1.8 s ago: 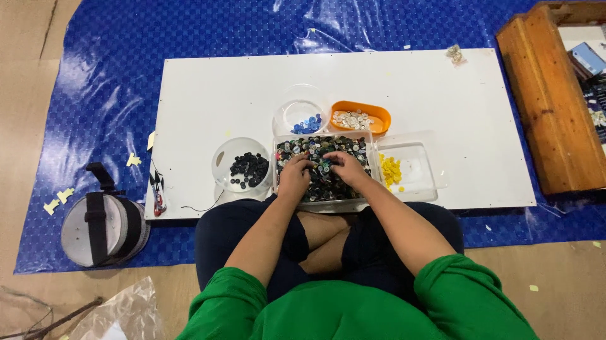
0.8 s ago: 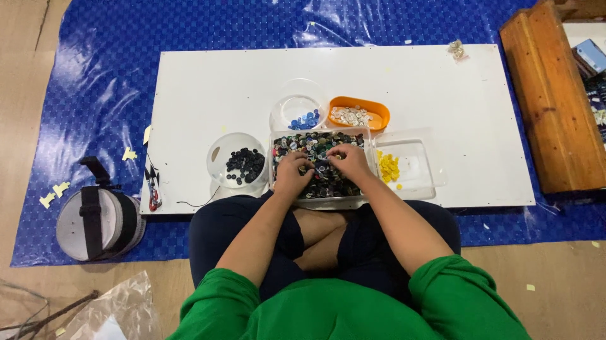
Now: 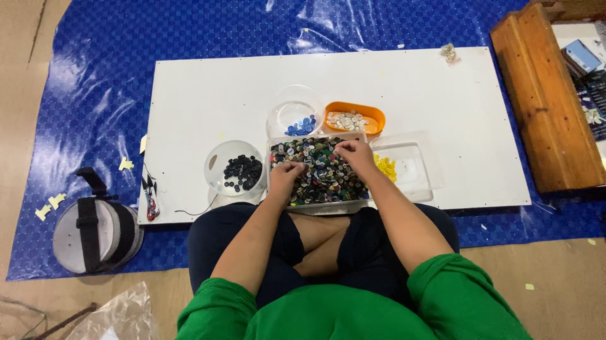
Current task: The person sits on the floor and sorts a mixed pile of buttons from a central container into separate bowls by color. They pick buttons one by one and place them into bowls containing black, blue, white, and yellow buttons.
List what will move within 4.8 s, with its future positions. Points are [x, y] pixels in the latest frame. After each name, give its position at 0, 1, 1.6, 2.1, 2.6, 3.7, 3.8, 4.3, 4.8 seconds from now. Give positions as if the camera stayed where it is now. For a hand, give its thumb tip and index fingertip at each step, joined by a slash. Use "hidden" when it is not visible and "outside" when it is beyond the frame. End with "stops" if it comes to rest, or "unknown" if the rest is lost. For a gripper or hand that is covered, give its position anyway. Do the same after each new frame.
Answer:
white button: [335, 152] [360, 128] hidden hidden hidden hidden hidden hidden hidden
left hand: [304, 167]/[304, 165] [310, 180]/[312, 168] [319, 187]/[292, 152] [318, 187]/[299, 152] [311, 178]/[305, 153] [295, 166]/[298, 158] [294, 166]/[299, 157] stops
right hand: [336, 150]/[336, 148] [370, 130]/[372, 123] [327, 160]/[342, 145] [326, 156]/[331, 143] [324, 165]/[311, 152] [336, 167]/[340, 155] [331, 168]/[335, 156] [313, 186]/[302, 166] [330, 174]/[328, 160]

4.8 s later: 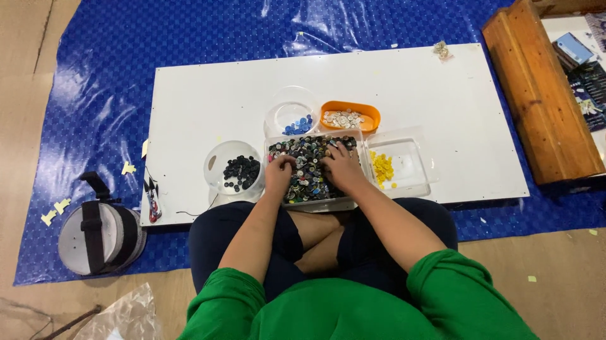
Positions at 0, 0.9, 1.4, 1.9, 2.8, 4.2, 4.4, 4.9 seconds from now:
black button: hidden hidden hidden hidden hidden [279, 171] [254, 176] hidden
left hand: [288, 166]/[296, 162] [292, 165]/[297, 160] [311, 186]/[305, 157] [308, 186]/[304, 172] [304, 180]/[302, 177] [308, 183]/[299, 161] [307, 183]/[300, 166] [308, 181]/[304, 173]
right hand: [327, 176]/[324, 162] [306, 182]/[301, 177] [331, 167]/[330, 152] [333, 162]/[332, 146] [327, 163]/[325, 162] [282, 174]/[282, 173] [252, 175]/[254, 176] [332, 168]/[344, 148]

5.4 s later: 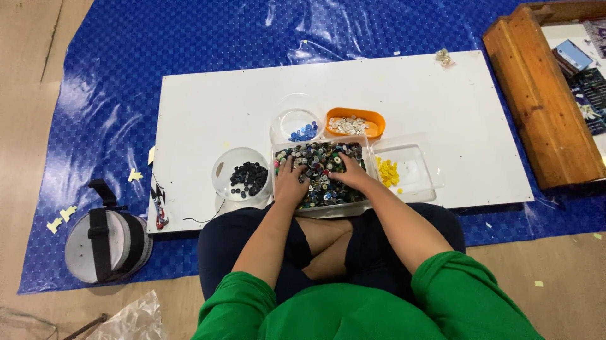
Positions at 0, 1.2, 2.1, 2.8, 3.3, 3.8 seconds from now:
left hand: [308, 179]/[304, 168] [303, 178]/[298, 175] [315, 191]/[303, 161] [298, 181]/[299, 160] [300, 177]/[302, 160] [312, 188]/[304, 160]
right hand: [326, 173]/[339, 154] [320, 178]/[314, 170] [322, 203]/[326, 166] [343, 171]/[338, 161] [338, 161]/[343, 150] [325, 188]/[326, 163]

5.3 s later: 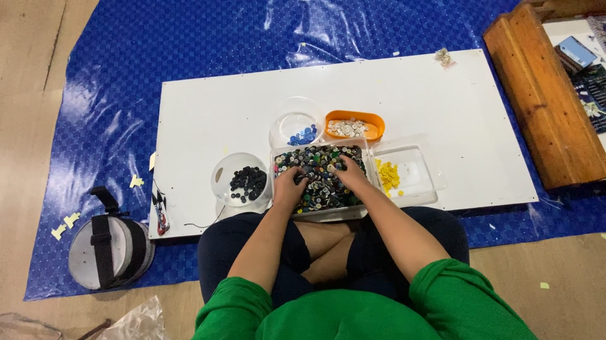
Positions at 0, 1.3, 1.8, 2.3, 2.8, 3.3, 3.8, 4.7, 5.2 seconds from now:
black button: hidden hidden hidden [297, 175] [240, 178] hidden hidden hidden hidden
left hand: [307, 180]/[303, 173] [297, 174]/[304, 168] [301, 172]/[304, 171] [304, 173]/[305, 171] [250, 173]/[250, 168] [243, 179]/[243, 178] [246, 182]/[245, 182] [297, 204]/[287, 186] [301, 204]/[290, 181]
right hand: [330, 168]/[340, 156] [314, 180]/[314, 174] [313, 182]/[312, 173] [313, 182]/[311, 171] [289, 209]/[280, 200] [313, 187]/[311, 180] [323, 167]/[335, 154] [308, 182]/[302, 174] [326, 193]/[332, 173]

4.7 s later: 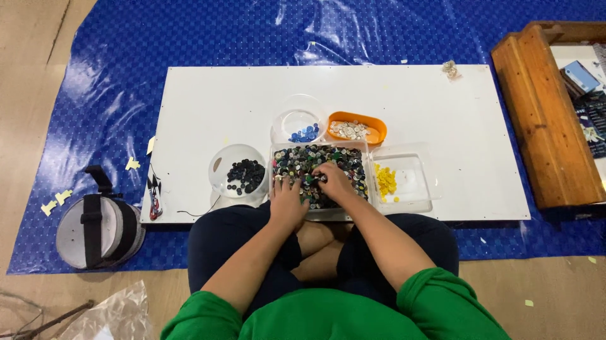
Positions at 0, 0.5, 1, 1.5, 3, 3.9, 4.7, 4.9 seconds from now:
left hand: [307, 200]/[298, 182] [310, 200]/[301, 177] [307, 193]/[306, 177] [314, 191]/[312, 181] [314, 191]/[310, 180] [320, 189]/[320, 181] [329, 207]/[311, 171] [327, 206]/[312, 171]
right hand: [318, 179]/[313, 171] [336, 192]/[342, 173] [327, 179]/[323, 162] [329, 176]/[322, 169] [304, 177]/[303, 174] [320, 165]/[318, 162] [325, 200]/[344, 179] [327, 187]/[343, 174]

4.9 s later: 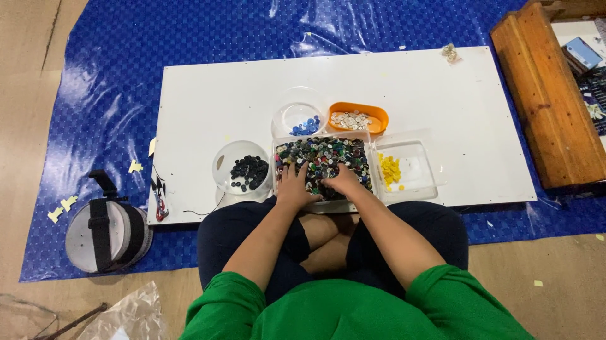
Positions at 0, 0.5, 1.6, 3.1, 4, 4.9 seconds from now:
blue button: hidden hidden hidden [313, 170] [319, 132] hidden
left hand: [323, 197]/[306, 163] [315, 190]/[306, 166] [310, 178]/[309, 170] [307, 176]/[306, 171] [317, 185]/[314, 171] [311, 179]/[310, 175]
right hand: [323, 177]/[339, 164] [332, 155]/[335, 155] [323, 159]/[314, 151] [316, 169]/[316, 166] [321, 132]/[324, 136] [337, 155]/[339, 163]

